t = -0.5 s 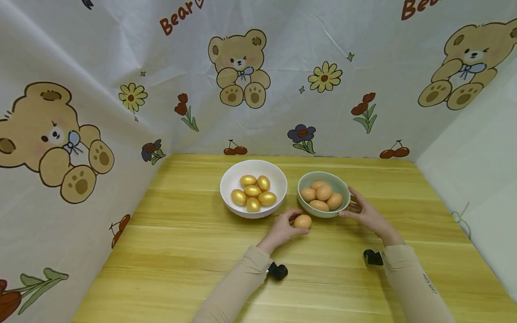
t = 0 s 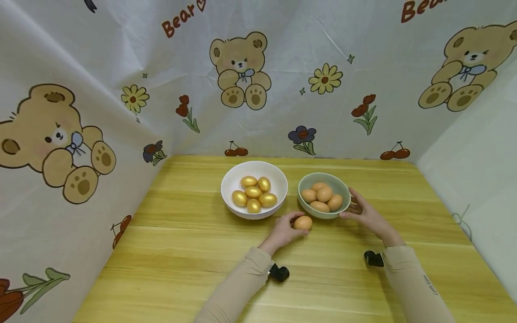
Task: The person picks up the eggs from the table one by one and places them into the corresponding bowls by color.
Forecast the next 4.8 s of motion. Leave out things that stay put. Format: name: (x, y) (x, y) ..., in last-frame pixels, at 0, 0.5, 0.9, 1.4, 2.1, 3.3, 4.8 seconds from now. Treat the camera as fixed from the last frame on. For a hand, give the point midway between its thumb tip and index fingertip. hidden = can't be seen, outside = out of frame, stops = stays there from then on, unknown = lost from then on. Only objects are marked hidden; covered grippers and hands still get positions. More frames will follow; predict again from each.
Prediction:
brown egg: (303, 223) (306, 225) (310, 206) (313, 193) (315, 190) (316, 193) (311, 192)
left hand: (311, 223) (314, 224) (318, 206) (321, 193) (322, 190) (321, 193) (322, 195)

